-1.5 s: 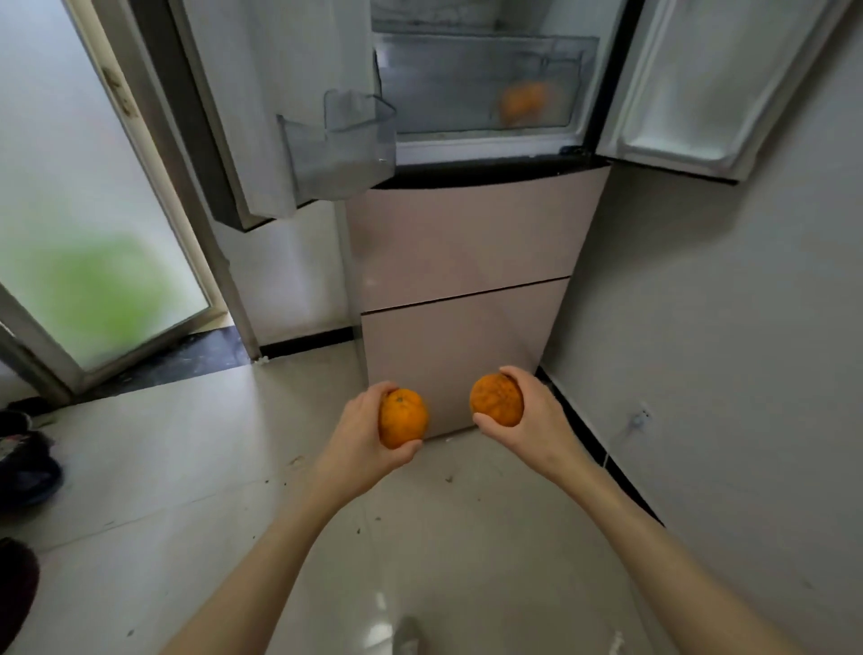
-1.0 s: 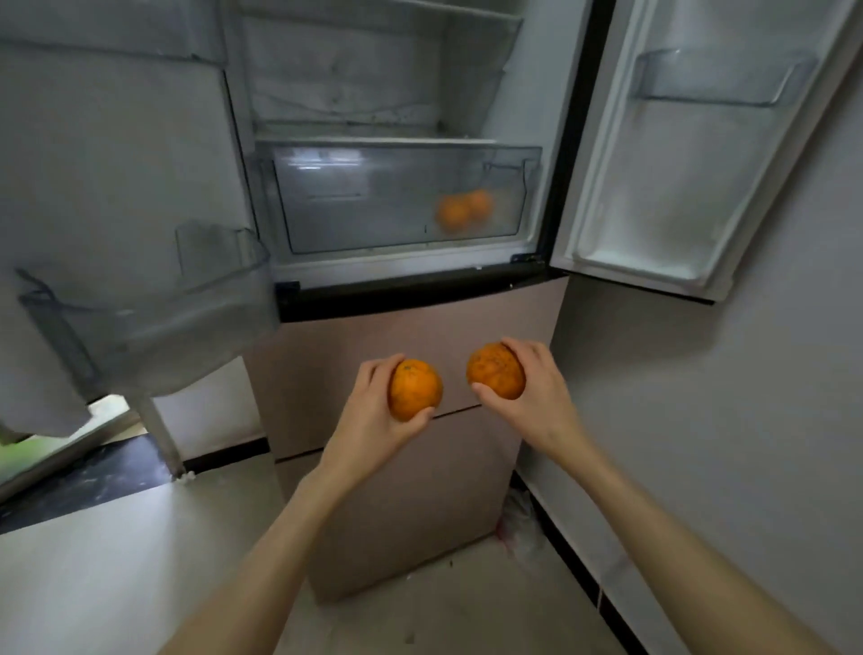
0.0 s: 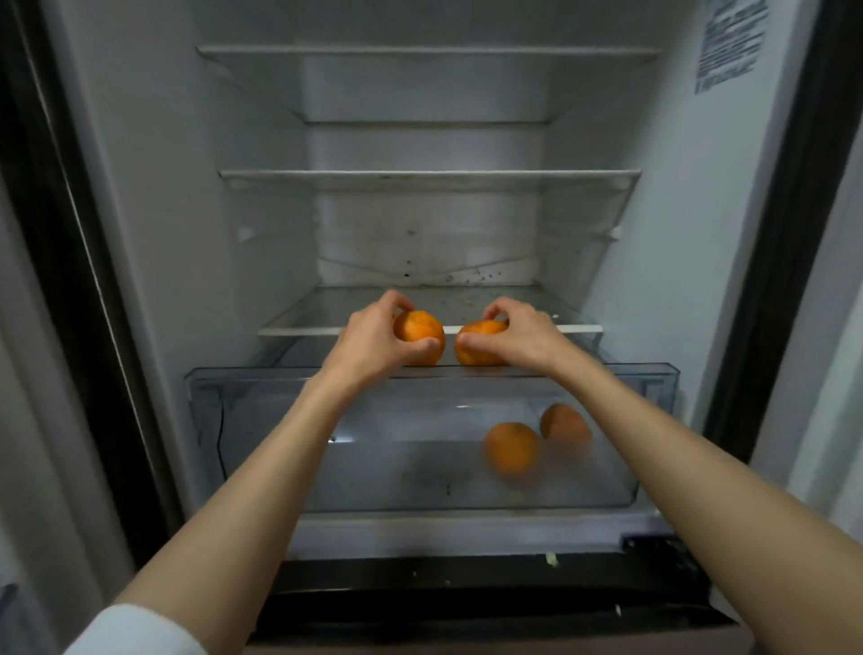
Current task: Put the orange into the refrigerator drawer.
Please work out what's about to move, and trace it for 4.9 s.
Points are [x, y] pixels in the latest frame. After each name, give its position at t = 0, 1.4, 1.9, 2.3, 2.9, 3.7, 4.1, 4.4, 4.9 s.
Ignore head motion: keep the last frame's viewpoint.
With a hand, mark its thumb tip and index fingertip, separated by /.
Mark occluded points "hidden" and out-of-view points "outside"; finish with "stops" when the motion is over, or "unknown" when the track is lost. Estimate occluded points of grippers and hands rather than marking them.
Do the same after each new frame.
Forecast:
left hand: [438, 341]/[413, 308] [297, 626]/[293, 528] unknown
right hand: [457, 335]/[479, 321] [340, 578]/[350, 466] unknown

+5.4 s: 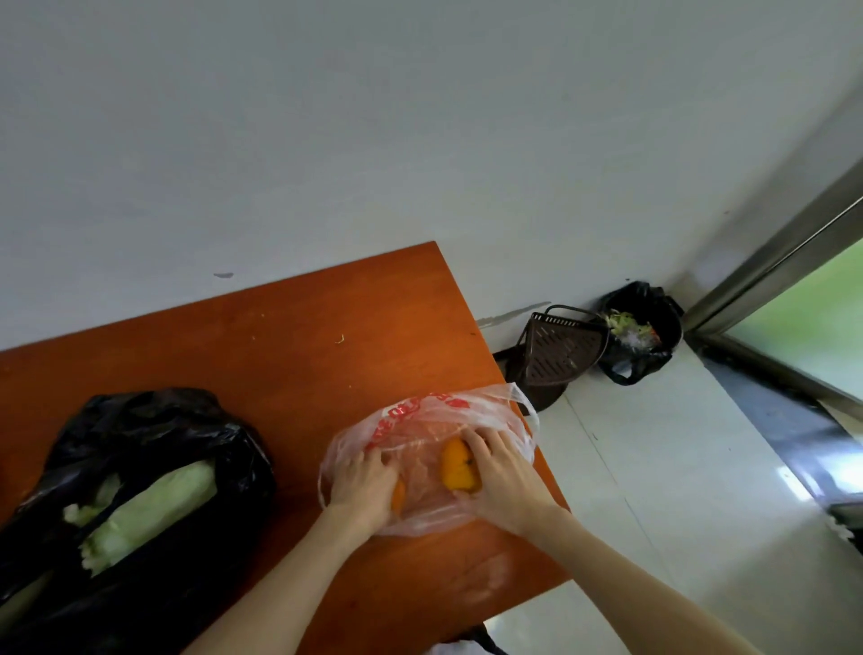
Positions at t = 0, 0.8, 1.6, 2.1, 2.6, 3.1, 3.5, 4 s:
small dark orange: [392, 496] [459, 437] outside hidden hidden hidden hidden hidden
large yellowish orange: [460, 465] [522, 441] hidden hidden hidden hidden hidden hidden
small translucent plastic bag with red print: [425, 459] [451, 477] stops
left hand: [391, 507]/[397, 449] [474, 457]/[470, 401] outside unknown
right hand: [440, 488]/[452, 418] [503, 472]/[527, 404] unknown

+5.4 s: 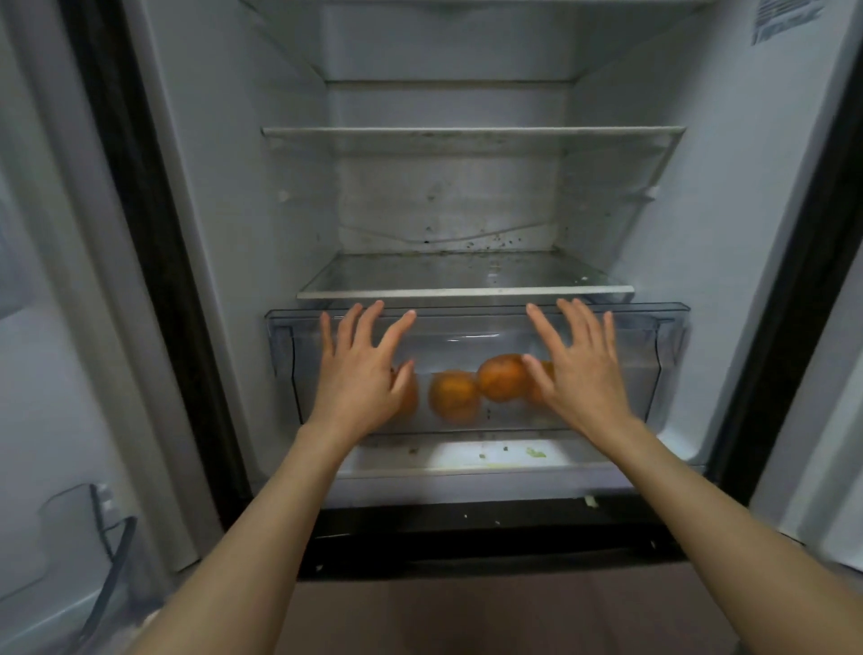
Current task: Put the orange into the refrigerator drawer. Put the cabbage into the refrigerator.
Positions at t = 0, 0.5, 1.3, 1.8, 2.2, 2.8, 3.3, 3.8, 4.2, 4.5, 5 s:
clear refrigerator drawer: [476, 370] [469, 341] [498, 368] [498, 368] hidden hidden hidden hidden hidden hidden hidden
left hand: [411, 355]/[408, 305] [420, 339]/[411, 289] [396, 549]/[375, 469] unknown
right hand: [522, 353]/[533, 301] [499, 336]/[515, 286] [430, 513]/[442, 431] unknown

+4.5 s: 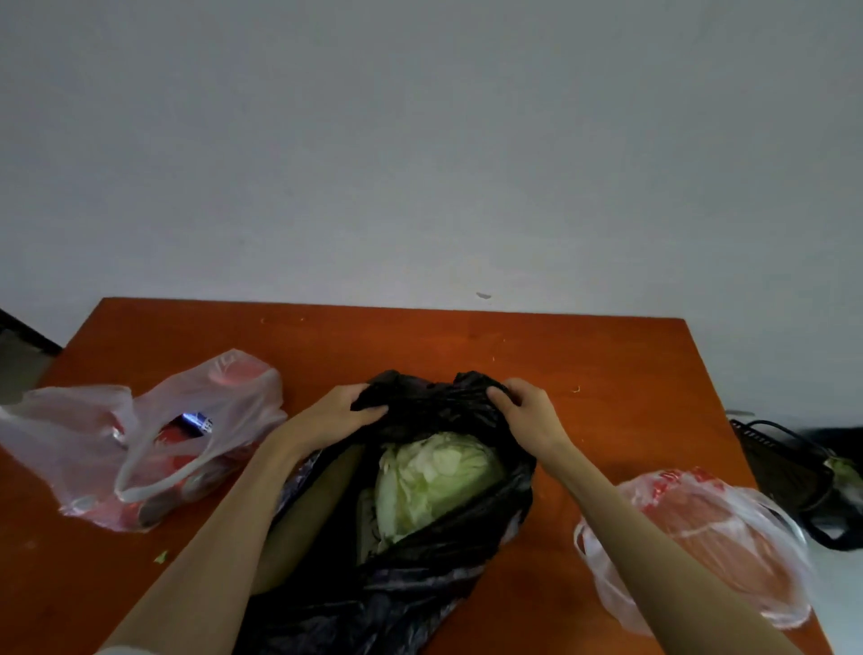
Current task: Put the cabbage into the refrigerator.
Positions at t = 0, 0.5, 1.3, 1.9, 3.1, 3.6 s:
black plastic bag: [391, 520] [411, 510] [384, 528] [370, 532] stops
left hand: [393, 408]/[398, 400] [415, 393]/[410, 395] [409, 415]/[405, 393] [418, 616]/[371, 499] [457, 527]/[387, 440] [459, 536]/[386, 432]
right hand: [489, 387]/[500, 410] [498, 436]/[506, 428] [510, 501]/[505, 498] [506, 550]/[524, 504] [458, 527]/[495, 453] [455, 536]/[489, 444]

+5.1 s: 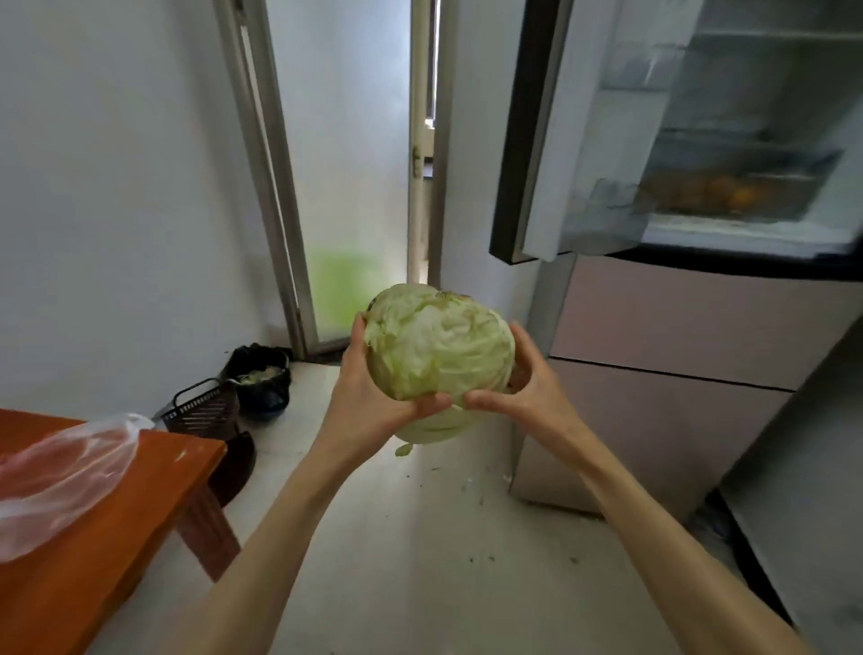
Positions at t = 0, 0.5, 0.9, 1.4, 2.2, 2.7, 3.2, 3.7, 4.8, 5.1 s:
green cabbage: [438, 354] [693, 295] [778, 228] [827, 160] [802, 98] [796, 106] [795, 106] [791, 108] [791, 108] hidden
left hand: [459, 404]/[376, 300] [717, 326]/[645, 239] [800, 243]/[753, 179] [855, 163]/[808, 121] [832, 77]/[788, 79] [804, 101]/[782, 88] [801, 98]/[772, 95] [787, 106]/[785, 76] [707, 298]/[656, 272] [588, 411]/[546, 373]
right hand: [455, 405]/[490, 321] [715, 339]/[749, 284] [796, 256]/[833, 211] [858, 166]/outside [828, 80]/[840, 80] [831, 86]/[826, 86] [815, 104]/[827, 94] [816, 113]/[841, 87] [695, 298]/[687, 257] [585, 398]/[561, 342]

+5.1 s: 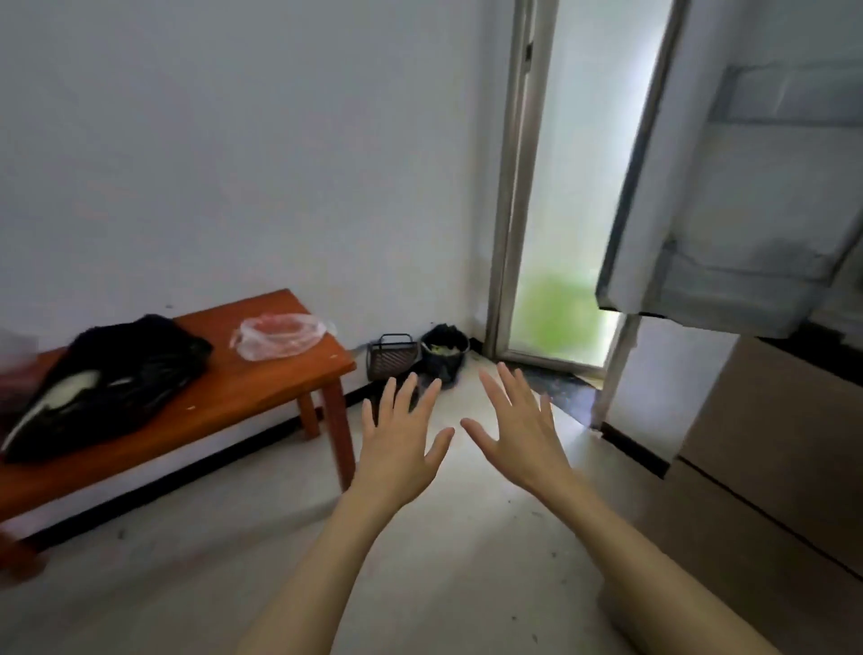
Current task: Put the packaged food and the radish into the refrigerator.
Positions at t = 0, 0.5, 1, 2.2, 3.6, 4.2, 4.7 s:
green and white food packet: hidden hidden [64, 343] [99, 383] [78, 358] [72, 330] [122, 296]
left hand: [447, 420]/[432, 371] [190, 417]/[170, 382] [97, 373]/[78, 355] [68, 394]/[68, 374] [71, 405]/[71, 393] [76, 394]/[79, 385] [106, 331]/[117, 316]
right hand: [462, 412]/[481, 360] [226, 396]/[238, 350] [136, 357]/[144, 328] [99, 397]/[137, 386] [95, 369]/[116, 361] [99, 337]/[103, 333] [165, 296]/[177, 296]

